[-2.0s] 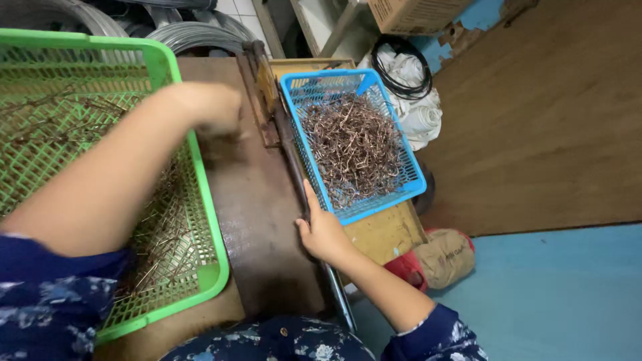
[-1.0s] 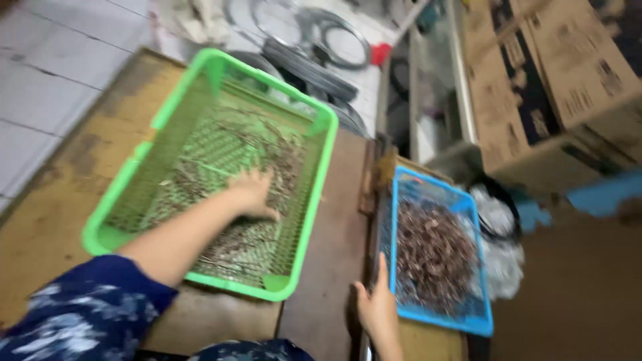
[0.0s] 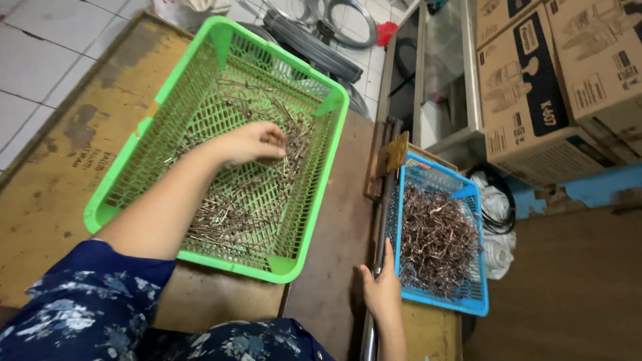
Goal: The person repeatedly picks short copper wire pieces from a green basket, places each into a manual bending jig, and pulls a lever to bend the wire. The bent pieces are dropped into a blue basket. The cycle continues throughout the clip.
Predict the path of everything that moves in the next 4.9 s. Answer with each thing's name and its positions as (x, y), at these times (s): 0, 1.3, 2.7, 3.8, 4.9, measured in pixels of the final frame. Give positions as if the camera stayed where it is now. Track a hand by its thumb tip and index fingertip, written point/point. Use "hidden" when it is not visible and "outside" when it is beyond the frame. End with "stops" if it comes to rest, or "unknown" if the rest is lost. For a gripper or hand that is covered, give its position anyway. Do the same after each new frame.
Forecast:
steel lever of the bending jig: (380, 251) (383, 252) (406, 250) (390, 252) (382, 249)
small bunch of copper wire pieces: (284, 152) (292, 154) (369, 169) hidden hidden
left hand: (284, 154)/(288, 143) (297, 167)/(297, 152) (371, 164)/(371, 169) (411, 184)/(389, 163) (434, 266)/(432, 237)
right hand: (363, 268)/(389, 239) (365, 275)/(389, 241) (389, 269)/(412, 235) (379, 270)/(396, 247) (371, 274)/(385, 259)

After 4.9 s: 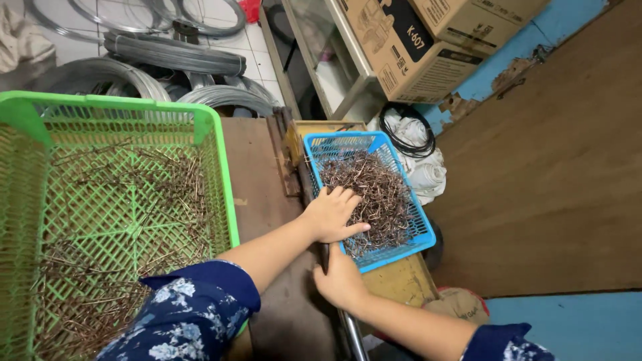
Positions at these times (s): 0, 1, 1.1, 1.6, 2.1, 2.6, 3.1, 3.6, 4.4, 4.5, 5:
steel lever of the bending jig: (319, 236) (319, 240) (321, 240) (318, 244) (318, 243) (339, 231) (320, 252) (318, 249) (324, 238) (327, 240) (324, 246)
small bunch of copper wire pieces: hidden hidden hidden hidden hidden (281, 206) (290, 157) hidden hidden hidden hidden
left hand: (369, 227)/(358, 199) (363, 228)/(362, 201) (364, 228)/(361, 201) (284, 170)/(269, 135) (277, 160)/(278, 159) (274, 207)/(274, 205) (298, 161)/(303, 145) (267, 210)/(246, 169) (200, 251)/(157, 201) (201, 263)/(168, 201) (192, 268)/(191, 246)
right hand: (318, 265)/(326, 242) (316, 263)/(326, 252) (317, 265)/(327, 254) (312, 269)/(324, 232) (313, 275)/(321, 231) (333, 257)/(340, 212) (311, 271)/(325, 236) (310, 271)/(325, 236) (316, 256)/(327, 224) (315, 259)/(328, 228) (314, 261)/(329, 230)

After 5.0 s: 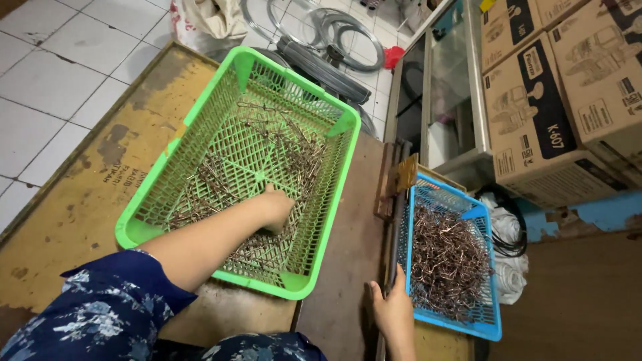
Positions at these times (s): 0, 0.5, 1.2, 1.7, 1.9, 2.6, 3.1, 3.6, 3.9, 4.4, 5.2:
steel lever of the bending jig: (388, 276) (389, 277) (390, 277) (390, 278) (390, 279) (390, 279) (390, 279) (390, 279) (391, 279) (390, 279) (442, 265)
small bunch of copper wire pieces: hidden hidden (302, 192) (305, 184) (303, 180) (281, 198) (284, 204) (283, 202) (281, 203) (284, 200) (369, 181)
left hand: (279, 229)/(285, 212) (284, 233)/(280, 218) (310, 202)/(306, 201) (306, 189)/(313, 188) (310, 185)/(312, 181) (275, 210)/(279, 208) (290, 214)/(279, 211) (283, 211)/(284, 206) (281, 215)/(280, 207) (284, 210)/(285, 202) (367, 185)/(367, 179)
right hand: (373, 284)/(399, 265) (375, 282)/(397, 265) (374, 282)/(397, 265) (374, 282)/(397, 266) (374, 282)/(397, 266) (374, 283)/(397, 267) (374, 283)/(397, 267) (374, 283)/(397, 267) (374, 284)/(395, 267) (374, 283)/(398, 268) (425, 282)/(439, 249)

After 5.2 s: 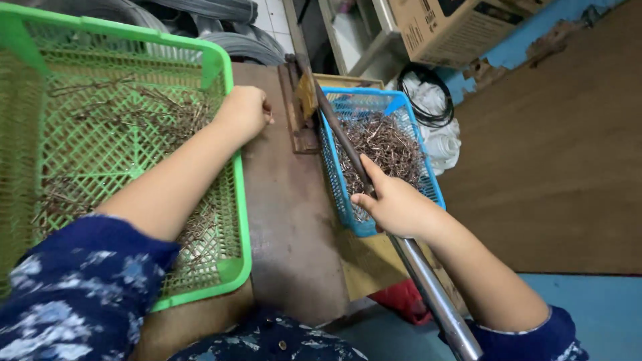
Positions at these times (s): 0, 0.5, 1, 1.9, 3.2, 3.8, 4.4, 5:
steel lever of the bending jig: (364, 178) (363, 174) (358, 180) (336, 197) (329, 196) (329, 195) (326, 197) (328, 202)
small bunch of copper wire pieces: (271, 115) (273, 112) (294, 114) (309, 116) hidden hidden hidden hidden
left hand: (270, 121)/(267, 114) (273, 117)/(270, 111) (291, 119)/(287, 114) (299, 119)/(296, 113) (377, 190)/(372, 163) (370, 190)/(375, 163) (368, 192)/(371, 163) (290, 122)/(293, 103)
right hand: (352, 204)/(356, 162) (355, 199)/(361, 161) (350, 210)/(358, 167) (329, 220)/(340, 182) (323, 224)/(337, 203) (322, 220)/(336, 207) (319, 221)/(334, 209) (322, 230)/(332, 192)

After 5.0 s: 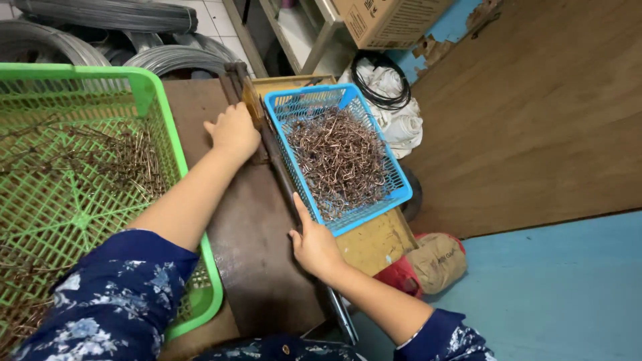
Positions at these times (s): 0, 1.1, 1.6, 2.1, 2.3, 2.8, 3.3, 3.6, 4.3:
small bunch of copper wire pieces: hidden hidden hidden hidden hidden hidden (133, 201) (128, 209) (146, 215)
left hand: (243, 130)/(243, 110) (240, 183)/(231, 177) (239, 192)/(229, 150) (164, 210)/(95, 172) (173, 227)/(139, 210) (164, 236)/(159, 227) (133, 199)/(142, 188) (141, 212)/(142, 203) (155, 217)/(150, 214)

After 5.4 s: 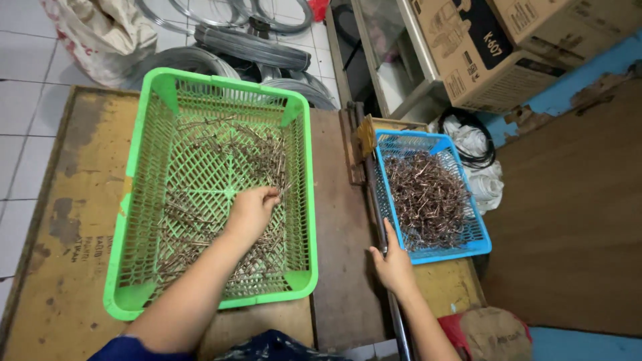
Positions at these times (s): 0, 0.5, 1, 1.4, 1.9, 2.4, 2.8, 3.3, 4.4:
steel lever of the bending jig: (381, 233) (406, 226) (415, 215) (415, 213) (406, 214) (388, 223) (386, 233) (384, 226) (384, 228)
small bunch of copper wire pieces: (281, 193) (340, 162) (342, 159) (350, 156) (357, 155) (358, 156) (365, 152) stops
left hand: (278, 201)/(279, 196) (334, 161)/(337, 164) (334, 159)/(333, 159) (342, 156)/(341, 154) (352, 155)/(353, 151) (350, 157)/(351, 153) (407, 198)/(410, 176) (429, 228)/(430, 200) (421, 226)/(425, 204)
right hand: (372, 251)/(385, 220) (396, 245)/(406, 208) (410, 236)/(416, 204) (408, 237)/(416, 202) (401, 238)/(411, 203) (382, 245)/(391, 216) (379, 247)/(388, 229) (378, 253)/(390, 234) (377, 251)/(388, 243)

